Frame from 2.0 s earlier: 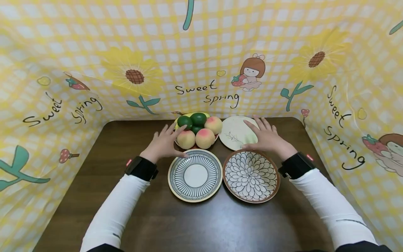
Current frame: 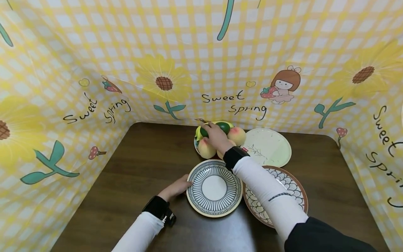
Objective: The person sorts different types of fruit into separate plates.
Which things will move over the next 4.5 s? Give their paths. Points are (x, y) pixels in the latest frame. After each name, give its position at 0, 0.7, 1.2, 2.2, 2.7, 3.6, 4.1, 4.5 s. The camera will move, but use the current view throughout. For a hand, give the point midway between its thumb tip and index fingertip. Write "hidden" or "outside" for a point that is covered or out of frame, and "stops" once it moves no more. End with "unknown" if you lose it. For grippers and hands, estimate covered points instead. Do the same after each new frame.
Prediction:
green lime: (205, 132) (204, 131) (211, 146) (222, 172) stops
right hand: (196, 131) (196, 131) (202, 148) (214, 173) (215, 171) (213, 167) (211, 125) (211, 127)

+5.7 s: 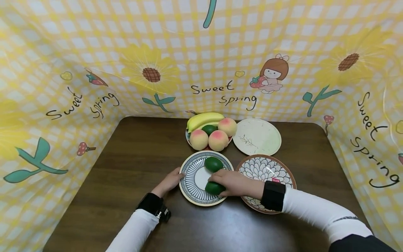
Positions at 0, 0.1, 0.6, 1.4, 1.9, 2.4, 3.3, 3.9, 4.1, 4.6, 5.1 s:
green lime: (209, 130) (209, 130) (209, 130) (209, 130) (209, 130) (205, 128) (205, 127) (194, 124) (188, 147) (190, 178) (192, 178)
right hand: (208, 187) (208, 188) (208, 188) (202, 145) (199, 124) (203, 131) (200, 127) (187, 125) (181, 146) (184, 176) (185, 178)

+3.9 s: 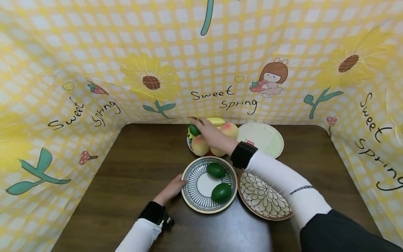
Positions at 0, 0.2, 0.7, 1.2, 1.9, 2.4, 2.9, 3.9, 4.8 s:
green lime: (195, 130) (189, 152) (192, 184) (194, 184) (197, 186) stops
left hand: (182, 176) (182, 175) (181, 175) (181, 175) (181, 175) (181, 173) (181, 174) (179, 175) (199, 138)
right hand: (187, 131) (182, 152) (186, 182) (187, 184) (189, 182) (266, 169) (288, 188) stops

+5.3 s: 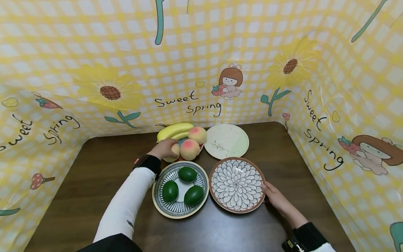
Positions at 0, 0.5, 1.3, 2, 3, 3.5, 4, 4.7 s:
pink-yellow peach: (173, 152) (173, 150) (187, 147) (243, 164) (246, 173) (246, 173) (245, 172) (242, 170)
left hand: (172, 148) (173, 149) (184, 144) (242, 164) (244, 171) (244, 169) (243, 167) unknown

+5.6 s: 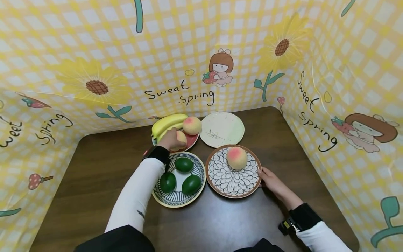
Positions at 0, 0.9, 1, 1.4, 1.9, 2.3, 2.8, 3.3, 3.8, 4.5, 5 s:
pink-yellow peach: (179, 141) (210, 153) (215, 159) (222, 168) (221, 170) (220, 169) stops
pink-yellow peach: (192, 125) (192, 125) (192, 125) (192, 125) (192, 125) (192, 125) (192, 125) (193, 125) (193, 126) (192, 128) (201, 117)
left hand: (176, 137) (207, 151) (212, 158) (220, 167) (220, 170) (219, 167) (207, 134) (187, 120) (190, 120) (187, 122) (198, 115)

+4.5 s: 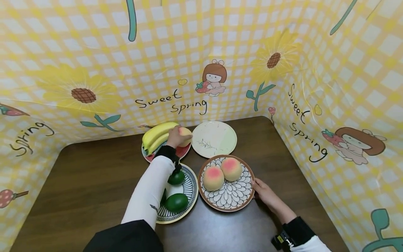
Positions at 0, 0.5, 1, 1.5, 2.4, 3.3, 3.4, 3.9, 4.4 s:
pink-yellow peach: (184, 136) (194, 126) (228, 146) (242, 193) (239, 193) (237, 191) stops
left hand: (180, 131) (191, 123) (225, 147) (239, 190) (235, 190) (232, 188) (226, 184) (173, 136) (155, 123)
right hand: (242, 180) (242, 180) (242, 181) (242, 181) (241, 181) (243, 180) (244, 180) (253, 156) (235, 146)

